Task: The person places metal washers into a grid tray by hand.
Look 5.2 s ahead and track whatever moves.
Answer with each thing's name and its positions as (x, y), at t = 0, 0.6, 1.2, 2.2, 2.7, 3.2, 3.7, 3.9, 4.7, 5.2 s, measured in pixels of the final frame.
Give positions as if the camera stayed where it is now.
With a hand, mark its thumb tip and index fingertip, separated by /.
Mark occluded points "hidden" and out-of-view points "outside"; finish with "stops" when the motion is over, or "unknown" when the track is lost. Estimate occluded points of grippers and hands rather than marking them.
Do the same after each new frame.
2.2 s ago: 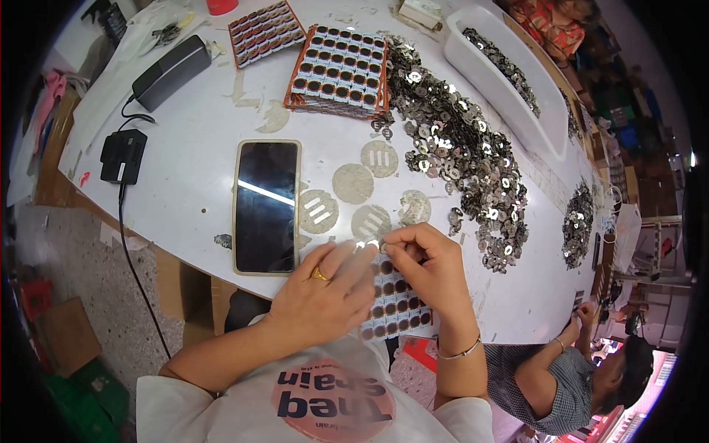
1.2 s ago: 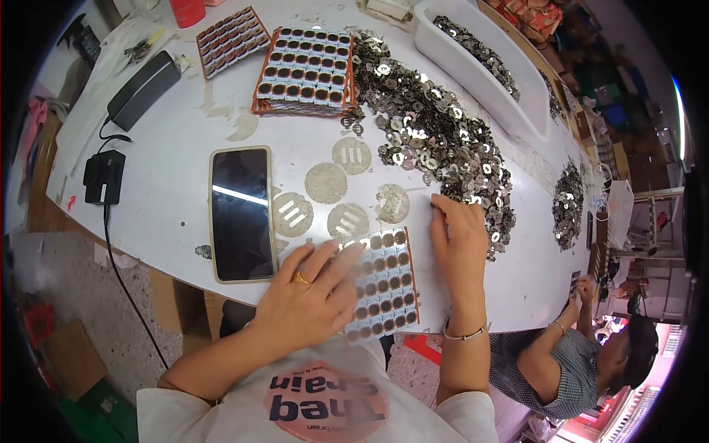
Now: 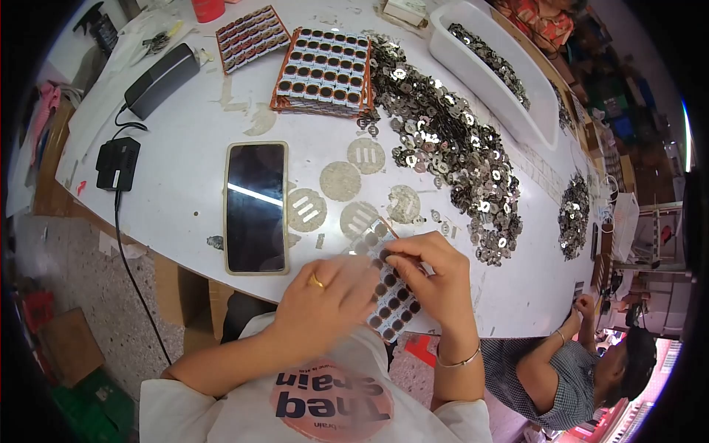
metal washer: (384, 254) (373, 241) (373, 238) (384, 240) stops
metal washer: hidden hidden hidden (433, 206) (412, 217) (409, 230) (396, 245) (395, 241) stops
right hand: (394, 260)/(388, 246) (385, 242)/(385, 234) (386, 244)/(385, 233) (440, 231)/(435, 208) (427, 238)/(417, 214) (411, 248)/(407, 223) (401, 257)/(396, 241) (404, 245)/(400, 235) (399, 246)/(397, 234) (396, 248)/(402, 238)

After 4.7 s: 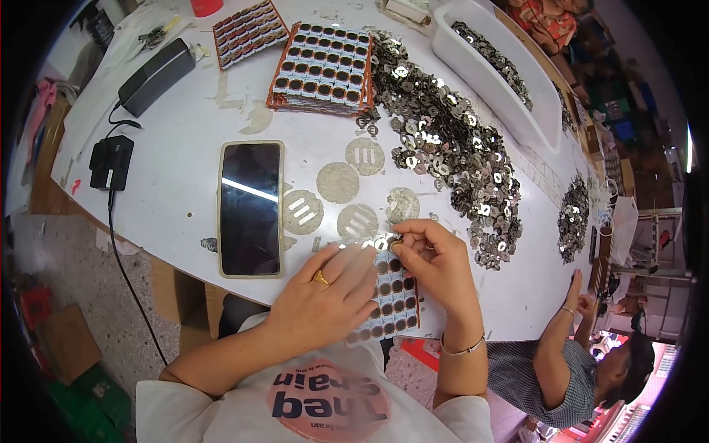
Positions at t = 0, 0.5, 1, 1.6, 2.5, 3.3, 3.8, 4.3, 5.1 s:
metal washer: hidden hidden hidden (421, 235) (410, 255) (410, 250) (412, 242) stops
metal washer: hidden hidden hidden hidden hidden hidden (462, 230) (378, 259) (361, 265)
left hand: (368, 307)/(368, 275) (367, 306)/(369, 276) (367, 302)/(366, 280) (367, 300)/(372, 269) (368, 299)/(370, 273) (370, 315)/(370, 275) (376, 312)/(376, 268) (360, 313)/(359, 250) (356, 309)/(353, 253)
right hand: (398, 249)/(396, 237) (395, 251)/(401, 241) (402, 252)/(404, 238) (436, 227)/(434, 204) (412, 253)/(405, 243) (403, 255)/(414, 247) (459, 244)/(462, 225) (396, 261)/(391, 245) (361, 273)/(356, 259)

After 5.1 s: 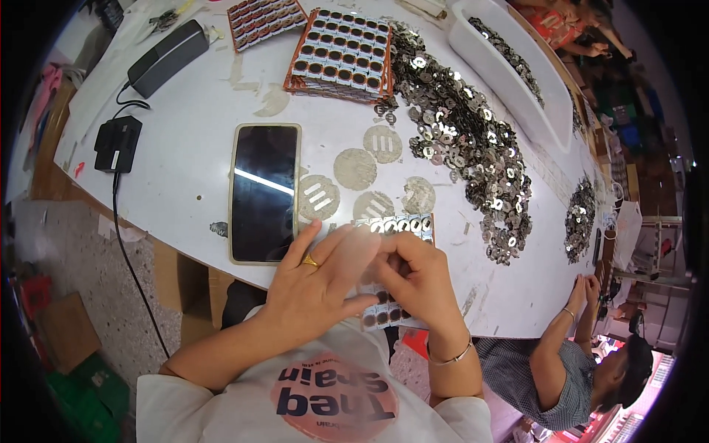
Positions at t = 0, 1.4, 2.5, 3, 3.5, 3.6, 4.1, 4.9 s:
metal washer: hidden (447, 174) (379, 267) (374, 259) (379, 264) hidden hidden hidden
metal washer: hidden hidden hidden hidden hidden hidden (454, 197) (390, 262)
left hand: (368, 300)/(368, 242) (372, 305)/(372, 271) (373, 301)/(365, 262) (377, 311)/(359, 275) (371, 304)/(361, 273) (372, 304)/(370, 270) (370, 303)/(377, 267) (371, 303)/(368, 275)
right hand: (374, 263)/(370, 248) (455, 189)/(451, 166) (392, 269)/(386, 266) (384, 265)/(384, 254) (387, 270)/(391, 257) (412, 248)/(414, 235) (456, 207)/(459, 199) (393, 271)/(398, 260)

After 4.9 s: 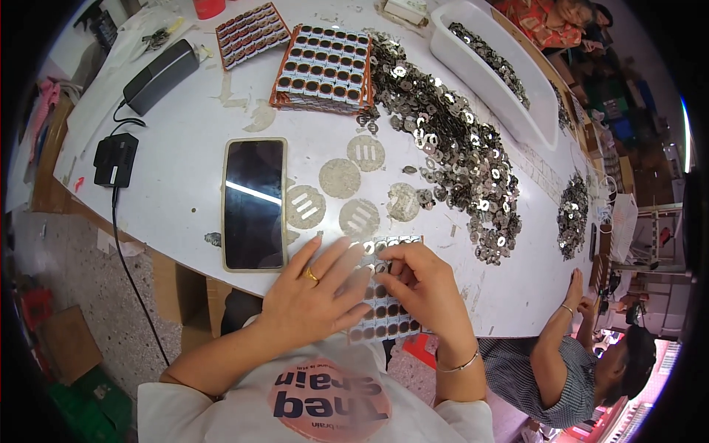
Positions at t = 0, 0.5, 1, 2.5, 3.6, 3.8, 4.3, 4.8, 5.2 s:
metal washer: (409, 169) (409, 169) (411, 173) (390, 269) stops
metal washer: hidden hidden hidden hidden (424, 175) (429, 184) (395, 260) (401, 267) (398, 269)
left hand: (362, 307)/(358, 280) (364, 305)/(368, 277) (360, 304)/(374, 274) (363, 306)/(372, 281) (363, 303)/(373, 278) (363, 302)/(375, 277) (382, 287)/(389, 267) (374, 309)/(381, 274) (376, 317)/(382, 278)
right hand: (382, 275)/(386, 264) (403, 257)/(403, 238) (415, 190)/(413, 161) (393, 276)/(400, 266) (446, 207)/(438, 183) (442, 205)/(432, 180) (404, 265)/(402, 243) (406, 266)/(406, 257) (406, 274)/(401, 267)

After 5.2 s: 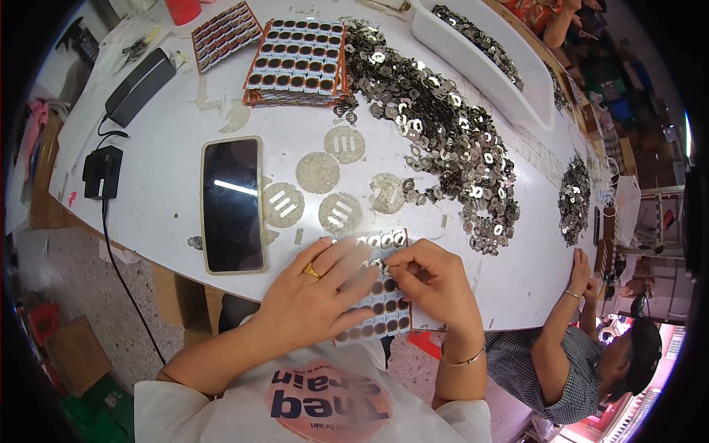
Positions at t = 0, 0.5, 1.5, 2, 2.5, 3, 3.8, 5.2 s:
metal washer: hidden hidden (416, 195) (432, 230) (389, 283) (381, 294) (380, 278) (382, 286)
left hand: (366, 315)/(370, 274) (365, 313)/(370, 274) (363, 305)/(371, 271) (364, 306)/(372, 271) (388, 308)/(389, 286) (367, 293)/(383, 274) (366, 284)/(367, 270) (370, 290)/(373, 286)
right hand: (396, 269)/(390, 262) (392, 270)/(392, 259) (424, 205)/(420, 187) (430, 237)/(434, 214) (389, 290)/(401, 274) (382, 297)/(385, 259) (384, 290)/(386, 264) (379, 294)/(381, 268)

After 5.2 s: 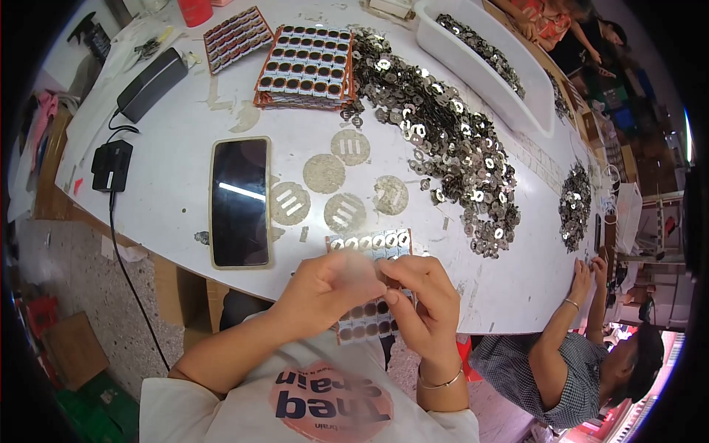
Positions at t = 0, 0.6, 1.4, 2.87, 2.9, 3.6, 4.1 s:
metal washer: (384, 282) (387, 288) (406, 282) (404, 260) stops
metal washer: hidden hidden hidden hidden hidden (377, 311) (384, 292)
left hand: (373, 288)/(375, 284) (370, 293)/(384, 277) (373, 304)/(371, 296) (368, 309)/(365, 309) (370, 309)/(366, 308) (357, 320)/(366, 316) (355, 318)/(358, 291)
right hand: (381, 292)/(384, 266) (393, 296)/(391, 282) (404, 290)/(405, 286) (406, 266)/(410, 252) (405, 268)/(411, 254) (378, 314)/(380, 282) (376, 302)/(379, 281)

